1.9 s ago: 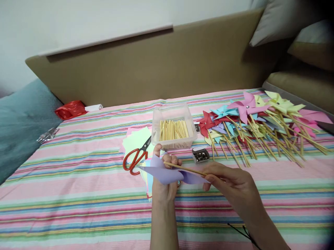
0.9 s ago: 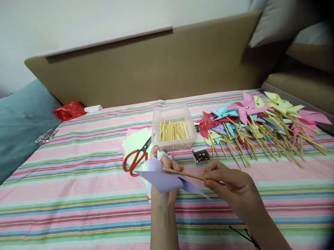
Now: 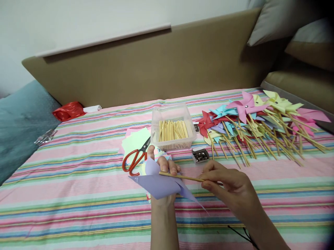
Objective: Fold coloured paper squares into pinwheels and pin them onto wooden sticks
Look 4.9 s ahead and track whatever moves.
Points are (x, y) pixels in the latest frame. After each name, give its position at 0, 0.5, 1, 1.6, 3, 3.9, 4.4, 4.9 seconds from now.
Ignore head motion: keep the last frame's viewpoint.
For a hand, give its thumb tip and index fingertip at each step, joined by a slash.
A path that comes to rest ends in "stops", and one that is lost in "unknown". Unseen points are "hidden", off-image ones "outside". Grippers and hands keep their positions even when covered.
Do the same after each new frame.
purple paper pinwheel on a wooden stick: (164, 184) (177, 152) (182, 145) (185, 143) (185, 141) (295, 84) (297, 98) (296, 100)
left hand: (155, 159)/(154, 149) (175, 153)/(153, 146) (175, 149)/(162, 145) (192, 152)/(175, 146) (188, 151)/(169, 143) (168, 145)/(158, 142) (161, 144)/(156, 142) (139, 150)/(134, 150)
right hand: (201, 182)/(195, 181) (194, 180)/(192, 183) (198, 176)/(194, 174) (196, 177)/(192, 178) (201, 173)/(196, 172) (285, 140)/(279, 138) outside outside

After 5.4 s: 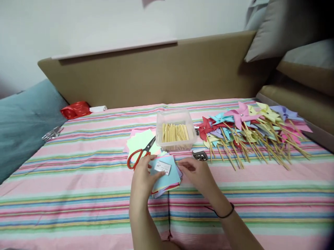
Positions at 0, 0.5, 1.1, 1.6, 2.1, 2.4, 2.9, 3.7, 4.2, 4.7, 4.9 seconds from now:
light blue paper square: (168, 174) (168, 174) (168, 174) (163, 173) (161, 169) (164, 166) (172, 163) (191, 155) (197, 156) stops
small white labelled box: (163, 167) (160, 167) (145, 163) (144, 163) (142, 161) (143, 161) (153, 161) (161, 170) (166, 169) stops
left hand: (163, 171)/(158, 157) (161, 174)/(158, 165) (150, 164)/(145, 162) (149, 164)/(144, 162) (146, 163)/(141, 161) (146, 162)/(142, 161) (156, 164)/(151, 158) (167, 172)/(160, 158) (182, 148)/(189, 150) (200, 159)/(193, 154) (199, 160)/(193, 154)
right hand: (180, 166)/(176, 165) (176, 173)/(174, 165) (170, 186)/(167, 176) (168, 185)/(168, 178) (169, 178)/(167, 181) (175, 171)/(173, 173) (178, 165)/(181, 171) (201, 156)/(197, 157) (206, 156)/(205, 158) (210, 153)/(211, 147) (211, 154)/(209, 151)

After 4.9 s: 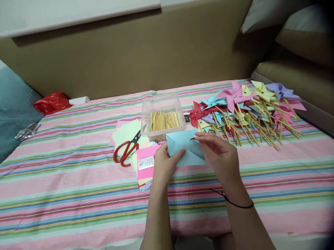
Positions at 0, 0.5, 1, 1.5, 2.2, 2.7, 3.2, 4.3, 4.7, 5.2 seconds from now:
light blue paper square: (185, 147) (184, 148) (181, 146) (186, 149) (185, 150) (186, 155) (186, 158) (186, 154) (187, 155) (185, 154)
left hand: (187, 149)/(181, 144) (189, 151)/(184, 141) (184, 147)/(179, 141) (185, 148)/(182, 143) (186, 149)/(178, 141) (171, 142)/(168, 140) (177, 142)/(185, 149) (186, 149)/(179, 146) (189, 150)/(182, 145) (186, 149)/(177, 144)
right hand: (199, 142)/(197, 139) (193, 147)/(189, 145) (191, 148)/(190, 138) (191, 147)/(200, 133) (189, 148)/(197, 133) (189, 151)/(196, 136) (188, 151)/(195, 136) stops

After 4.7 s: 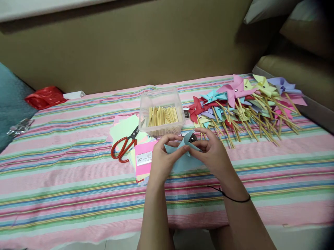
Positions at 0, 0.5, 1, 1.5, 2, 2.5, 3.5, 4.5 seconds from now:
light blue paper square: (186, 151) (184, 150) (184, 151) (184, 150) (184, 150) (184, 151) (184, 152) (175, 138)
left hand: (189, 145)/(181, 140) (185, 144)/(176, 140) (185, 144)/(173, 140) (185, 146)/(174, 140) (184, 147)/(172, 140) (184, 148)/(173, 140) (183, 149)/(171, 140) (175, 138)/(160, 138)
right hand: (186, 147)/(193, 131) (186, 148)/(192, 132) (185, 149)/(192, 132) (186, 148)/(193, 134) (186, 148)/(193, 133) (186, 148)/(194, 133) (186, 147)/(194, 132) (183, 140)/(184, 142)

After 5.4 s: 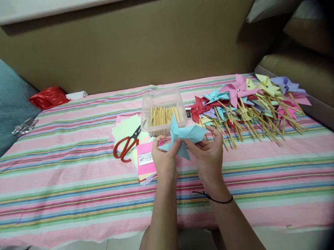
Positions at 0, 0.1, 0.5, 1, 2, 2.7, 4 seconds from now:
light blue paper square: (182, 138) (182, 137) (182, 137) (176, 138) (181, 138) (187, 139) (169, 140)
left hand: (182, 137)/(165, 138) (182, 137)/(166, 138) (181, 137)/(164, 138) (173, 137)/(156, 141) (180, 138)/(163, 140) (186, 139)/(168, 137) (169, 138)/(153, 136)
right hand: (186, 139)/(206, 128) (187, 139)/(207, 127) (187, 138)/(204, 126) (190, 139)/(192, 135) (185, 140)/(202, 132) (189, 139)/(200, 130) (197, 135)/(198, 134)

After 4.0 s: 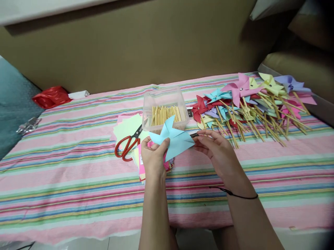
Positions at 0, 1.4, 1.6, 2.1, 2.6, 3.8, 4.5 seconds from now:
light blue paper square: (170, 140) (181, 137) (181, 136) (182, 137) (182, 137) (188, 150) (188, 151)
left hand: (170, 137)/(154, 135) (183, 136)/(166, 135) (182, 137)/(165, 134) (183, 138)/(166, 136) (184, 138)/(166, 135) (190, 149)/(175, 140) (190, 150)/(175, 140)
right hand: (198, 135)/(199, 133) (185, 138)/(185, 140) (184, 138)/(185, 139) (185, 138)/(187, 138) (185, 140)/(187, 138) (188, 150)/(188, 150) (188, 152)/(188, 152)

